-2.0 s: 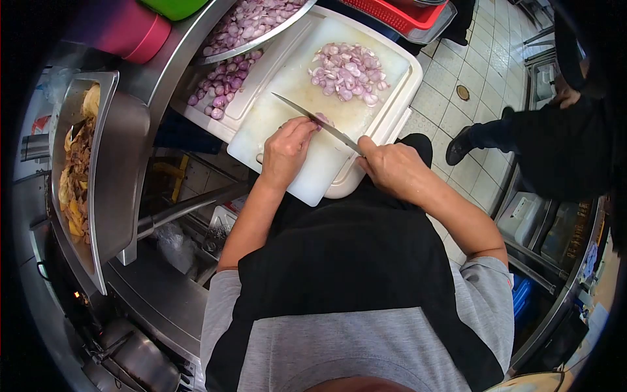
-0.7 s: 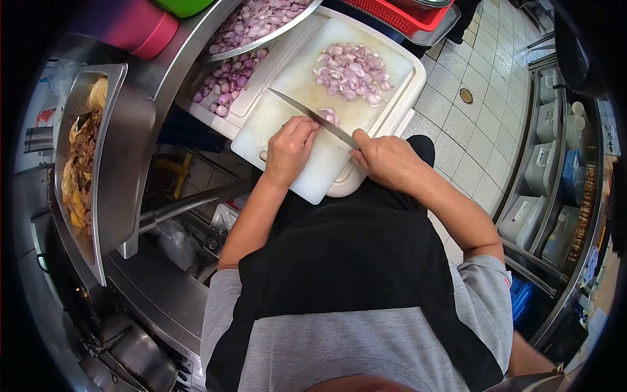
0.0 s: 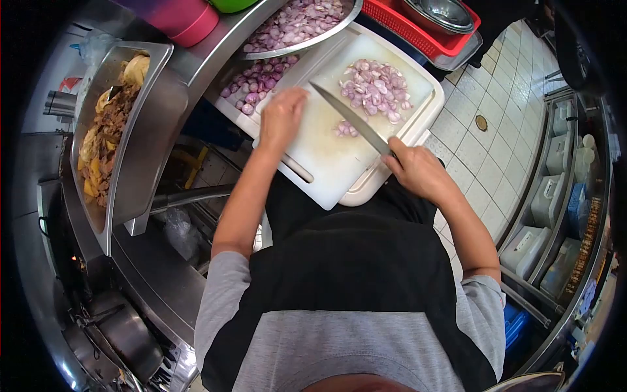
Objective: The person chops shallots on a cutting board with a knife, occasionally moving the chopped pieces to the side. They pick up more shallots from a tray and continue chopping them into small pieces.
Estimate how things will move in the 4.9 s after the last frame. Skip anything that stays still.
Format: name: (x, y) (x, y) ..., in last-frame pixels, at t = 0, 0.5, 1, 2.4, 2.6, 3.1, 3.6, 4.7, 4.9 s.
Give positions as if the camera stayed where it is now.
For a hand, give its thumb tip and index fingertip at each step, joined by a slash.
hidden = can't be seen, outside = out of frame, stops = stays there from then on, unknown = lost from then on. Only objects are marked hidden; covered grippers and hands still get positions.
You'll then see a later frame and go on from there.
kitchen knife: (362, 125) (354, 139) (367, 129) (344, 133) (347, 136) (341, 133) (338, 130) (343, 134) (344, 137)
left hand: (302, 102)/(307, 93) (289, 70)/(298, 58) (341, 141)/(343, 128) (333, 141)/(334, 132) (332, 141)/(333, 132) (333, 142)/(332, 133) (335, 142)/(334, 133) (334, 144)/(336, 138) (334, 144)/(336, 138)
right hand: (383, 161)/(392, 154) (380, 169)/(387, 162) (390, 161)/(400, 155) (367, 166)/(377, 158) (370, 166)/(381, 158) (364, 163)/(375, 155) (360, 162)/(370, 156) (368, 166)/(379, 158) (367, 168)/(378, 161)

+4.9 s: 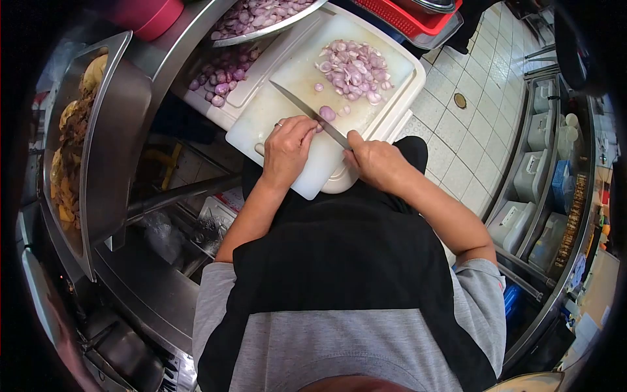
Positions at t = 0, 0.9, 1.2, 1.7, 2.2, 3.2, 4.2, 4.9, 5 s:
kitchen knife: (322, 122) (334, 121) (333, 119) (331, 119) (323, 118) (343, 113) (344, 88) (334, 121) (338, 124)
peeled shallot: hidden hidden hidden hidden hidden hidden (233, 87) (323, 123) (322, 122)
left hand: (312, 130)/(314, 124) (318, 129)/(321, 121) (318, 128)/(321, 122) (317, 129)/(320, 123) (317, 128)/(318, 123) (314, 128)/(315, 122) (155, 105)/(147, 99) (316, 128)/(319, 117) (316, 128)/(319, 117)
right hand: (349, 154)/(360, 146) (363, 155)/(372, 146) (357, 149)/(368, 139) (357, 150)/(368, 140) (350, 150)/(361, 141) (370, 145)/(381, 136) (371, 115)/(378, 108) (363, 154)/(375, 146) (369, 159)/(381, 152)

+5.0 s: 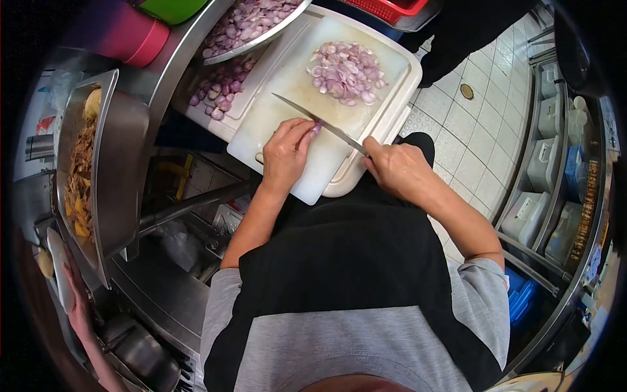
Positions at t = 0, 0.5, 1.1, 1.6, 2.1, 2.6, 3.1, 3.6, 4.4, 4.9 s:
kitchen knife: (331, 128) (319, 121) (325, 126) (331, 131) (326, 128) (322, 127) (320, 127) (317, 126) (321, 121) (316, 123)
right hand: (365, 161)/(376, 153) (350, 152)/(361, 143) (355, 156)/(366, 147) (363, 164)/(375, 155) (358, 162)/(370, 151) (356, 160)/(367, 152) (354, 159)/(365, 151) (349, 159)/(361, 149) (350, 147)/(359, 138) (345, 152)/(356, 143)

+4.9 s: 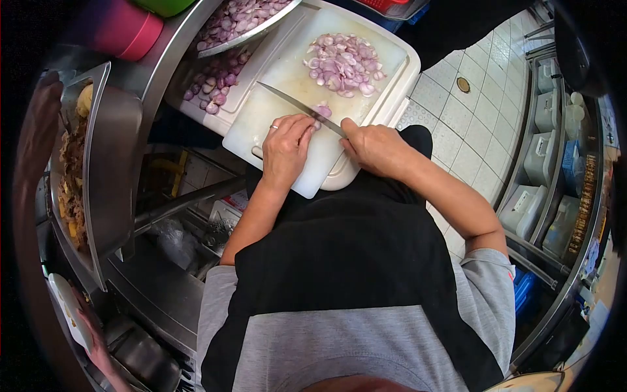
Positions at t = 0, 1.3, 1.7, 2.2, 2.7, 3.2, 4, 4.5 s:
kitchen knife: (313, 115) (316, 113) (312, 109) (312, 113) (308, 108) (326, 127) (324, 110) (322, 107)
left hand: (311, 129)/(311, 121) (311, 129)/(312, 121) (309, 127)/(311, 123) (310, 127)/(310, 125) (309, 126)/(310, 122) (193, 94)/(191, 88) (316, 125)/(308, 107) (306, 119)/(309, 109)
right hand: (344, 144)/(355, 134) (350, 142)/(361, 131) (345, 139)/(355, 130) (344, 142)/(356, 132) (339, 138)/(348, 127) (361, 148)/(369, 138) (355, 140)/(365, 130) (352, 134)/(362, 121)

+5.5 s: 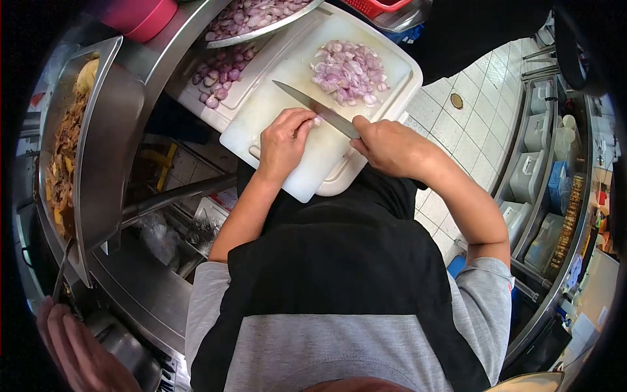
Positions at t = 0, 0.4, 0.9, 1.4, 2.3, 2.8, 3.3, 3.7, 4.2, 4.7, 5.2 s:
kitchen knife: (328, 116) (326, 114) (325, 117) (323, 117) (320, 115) (325, 121) (316, 117) (326, 117) (327, 126) (320, 122) (315, 117)
peeled shallot: (316, 121) (315, 120) (316, 120) (315, 119) (331, 121) (334, 123) (326, 124) stops
left hand: (310, 122)/(313, 115) (309, 122)/(311, 115) (309, 123)/(311, 116) (309, 123)/(309, 118) (314, 133)/(317, 125) (314, 134)/(317, 128) (315, 133)/(316, 127) (314, 134)/(320, 123) (313, 134)/(318, 127) stops
right hand: (352, 143)/(362, 132) (351, 143)/(361, 131) (348, 146)/(359, 136) (346, 148)/(356, 137) (351, 151)/(350, 136) (348, 156)/(353, 140) (341, 152)/(349, 141) (352, 148)/(361, 136) (360, 161)/(366, 153) (355, 156)/(364, 151) (348, 152)/(358, 143)

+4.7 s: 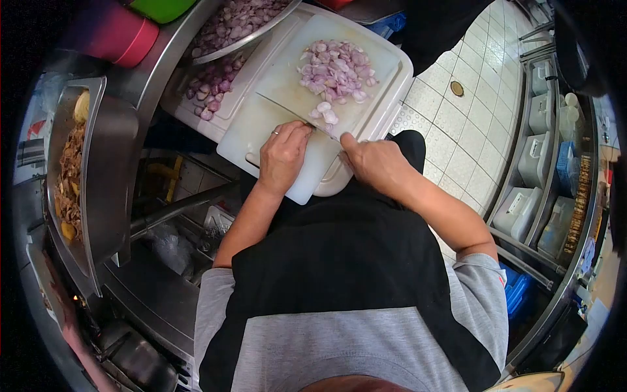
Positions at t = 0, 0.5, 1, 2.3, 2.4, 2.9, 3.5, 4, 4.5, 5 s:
kitchen knife: (310, 123) (304, 120) (303, 119) (334, 130) (327, 140) (336, 97) (332, 99) stops
peeled shallot: (312, 126) (313, 127) (313, 125) (315, 110) (315, 110) hidden hidden hidden hidden hidden
left hand: (305, 137)/(308, 130) (305, 136)/(307, 131) (306, 135)/(306, 132) (250, 103)/(249, 97) (223, 105)/(222, 100) (192, 85)/(188, 77) (309, 115)/(309, 107) (310, 115)/(307, 106) (309, 115)/(307, 107) (303, 118)/(307, 107)
right hand: (348, 154)/(356, 148) (340, 151)/(349, 141) (338, 147)/(346, 137) (370, 159)/(380, 147) (366, 162)/(373, 148) (362, 129)/(372, 119) stops

